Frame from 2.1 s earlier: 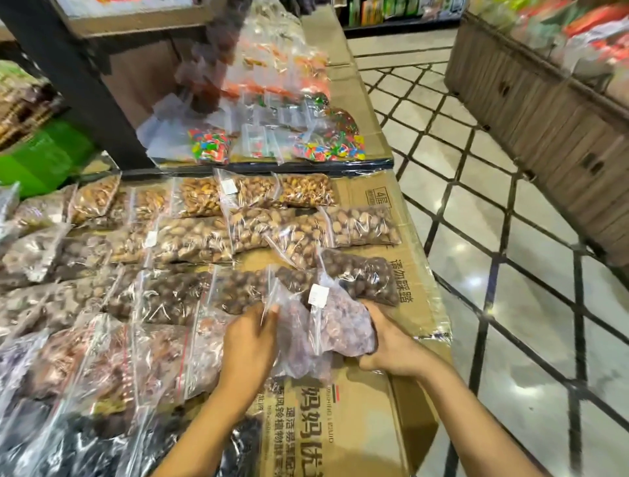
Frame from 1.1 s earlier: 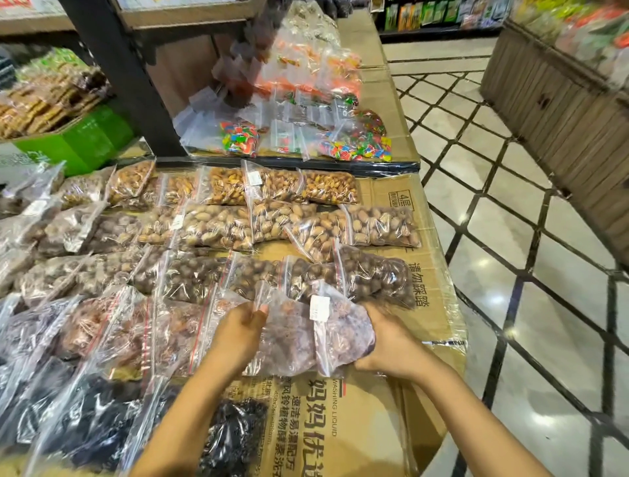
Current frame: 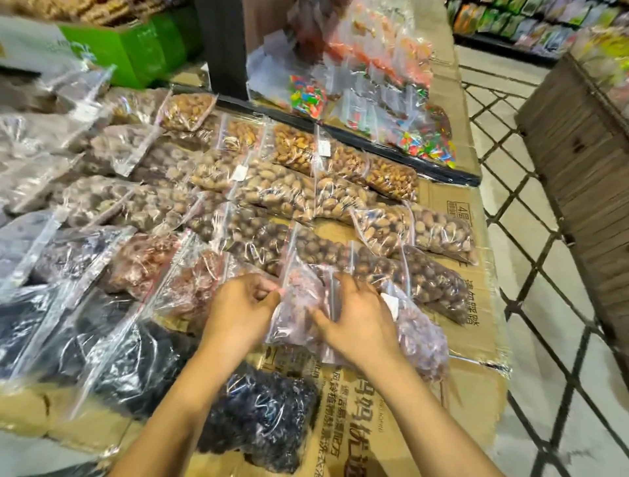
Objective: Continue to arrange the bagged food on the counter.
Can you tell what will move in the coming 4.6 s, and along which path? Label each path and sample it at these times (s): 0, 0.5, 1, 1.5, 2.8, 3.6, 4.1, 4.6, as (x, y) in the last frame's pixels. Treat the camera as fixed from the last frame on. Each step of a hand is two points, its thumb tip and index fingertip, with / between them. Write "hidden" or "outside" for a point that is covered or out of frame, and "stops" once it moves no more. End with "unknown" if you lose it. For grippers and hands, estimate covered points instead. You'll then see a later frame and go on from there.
labelled bag of pale pink dried fruit: (421, 339) (421, 339) (421, 339) (421, 339) (401, 338) (408, 347) stops
bag of pale pink dried fruit: (339, 315) (338, 322) (340, 319) (342, 322) (332, 317) (365, 318) stops
bag of pink dried fruit: (298, 307) (298, 308) (298, 308) (301, 307) (294, 285) (314, 303) stops
bag of black dried fruit: (265, 415) (265, 415) (265, 415) (265, 415) (265, 415) (249, 406) (253, 390) (228, 414)
bag of black dried fruit: (147, 372) (147, 372) (147, 372) (147, 372) (147, 372) (175, 382) (175, 384) (149, 375)
left hand: (279, 289)/(280, 294) (244, 307)/(213, 321) (237, 254)/(228, 271) (297, 290)/(285, 313) (330, 291)/(323, 311) (151, 442)/(190, 336) (167, 434)/(190, 338) (57, 384)/(61, 280)
right hand: (310, 304)/(337, 275) (331, 301)/(336, 312) (337, 305)/(339, 318) (345, 298)/(343, 305) (394, 382)/(409, 316) (214, 458)/(254, 361) (218, 460)/(256, 355) (139, 409)/(210, 333)

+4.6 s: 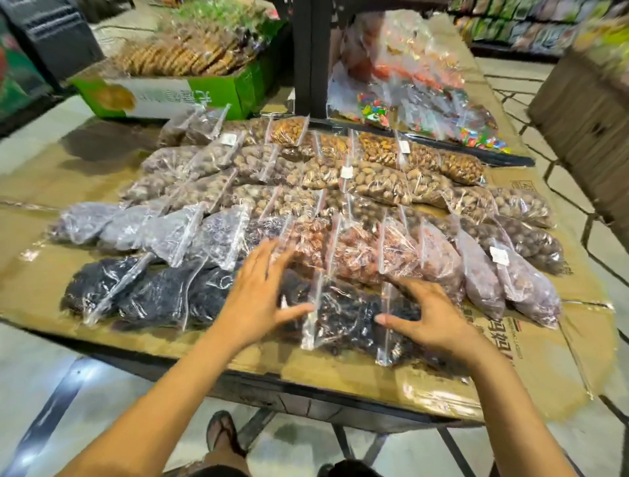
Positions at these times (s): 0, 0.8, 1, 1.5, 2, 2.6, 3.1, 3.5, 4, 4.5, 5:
bag of purple dried plums: (84, 222) (100, 221) (106, 221) (111, 222) (91, 222) (91, 222) (91, 222) (84, 220) (130, 235) (124, 225) (98, 216)
bag of frosted purple dried plums: (128, 228) (128, 228) (138, 230) (136, 223) (137, 223) (138, 223) (144, 223) (130, 219) (129, 218) (139, 223) (139, 223)
bag of pale purple dried plums: (172, 234) (172, 234) (172, 234) (172, 234) (176, 232) (187, 235) (187, 235) (188, 230) (193, 224) (182, 228) (182, 228)
bag of black prunes: (157, 298) (157, 298) (157, 298) (157, 298) (157, 298) (157, 298) (157, 298) (157, 298) (157, 298) (163, 284) (184, 303)
left hand: (316, 306)/(292, 241) (99, 196)/(90, 203) (103, 196)/(86, 204) (100, 196)/(96, 203) (153, 205)/(166, 199) (153, 183)/(151, 199) (161, 182)/(173, 192) (104, 193)/(128, 179) (82, 233)/(125, 209) (68, 221)/(123, 199) (31, 220)/(71, 171)
right hand: (374, 319)/(389, 276) (124, 231)/(166, 202) (147, 200)/(162, 195) (148, 205)/(167, 187) (187, 216)/(178, 215) (222, 208)/(240, 214) (238, 229)/(254, 233) (171, 202)/(192, 206) (128, 217)/(159, 229) (132, 255)/(159, 258) (176, 292)/(194, 305)

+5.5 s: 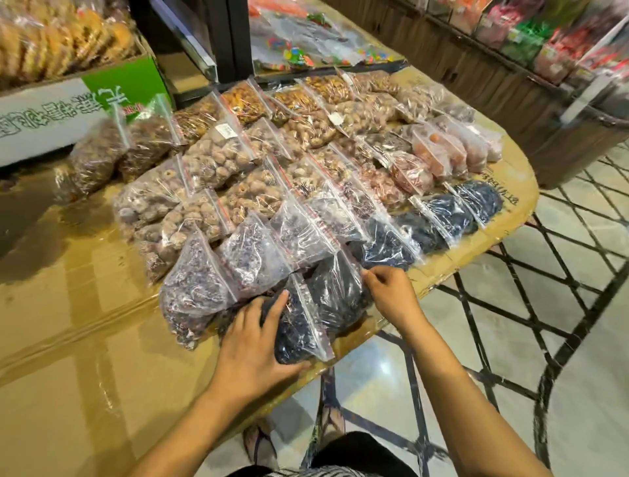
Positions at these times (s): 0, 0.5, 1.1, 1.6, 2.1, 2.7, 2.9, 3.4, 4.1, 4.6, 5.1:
bag of black prunes: (287, 325) (309, 308) (300, 318) (300, 318) (300, 318) (300, 318) hidden hidden hidden hidden hidden
bag of black prunes: (339, 290) (353, 278) (353, 282) (353, 282) (353, 282) (353, 282) hidden hidden hidden hidden hidden
bag of round tan dried plums: (182, 231) (182, 231) (182, 231) (189, 224) (197, 229) (218, 216) (223, 212) (202, 229) stops
bag of round tan dried plums: (253, 195) (253, 195) (253, 195) (253, 194) (260, 209) (266, 198) stops
bag of round beige dried plums: (150, 197) (150, 197) (150, 197) (150, 197) (150, 197) (150, 197) (150, 197) (161, 186) (182, 168) (180, 162) (175, 161)
labelled bag of round beige dried plums: (216, 157) (216, 157) (216, 157) (216, 157) (216, 157) (216, 157) (216, 157) (210, 158) (223, 147) stops
left hand: (316, 362)/(281, 285) (345, 332)/(309, 275) (300, 315)/(235, 266) (184, 205)/(154, 187) (210, 212)/(192, 194) (223, 207)/(203, 182) (219, 198)/(213, 180) (169, 195)/(137, 161) (190, 183)/(164, 148) (191, 174)/(168, 138) (177, 163)/(141, 135)
right hand: (362, 267)/(371, 291) (383, 261)/(385, 285) (381, 238)/(387, 232) (272, 172)/(290, 159) (261, 184)/(276, 183) (265, 174)/(272, 175) (263, 167)/(270, 171) (212, 136)/(240, 137) (217, 129)/(232, 134) (275, 117)/(271, 116) (291, 136)/(290, 133)

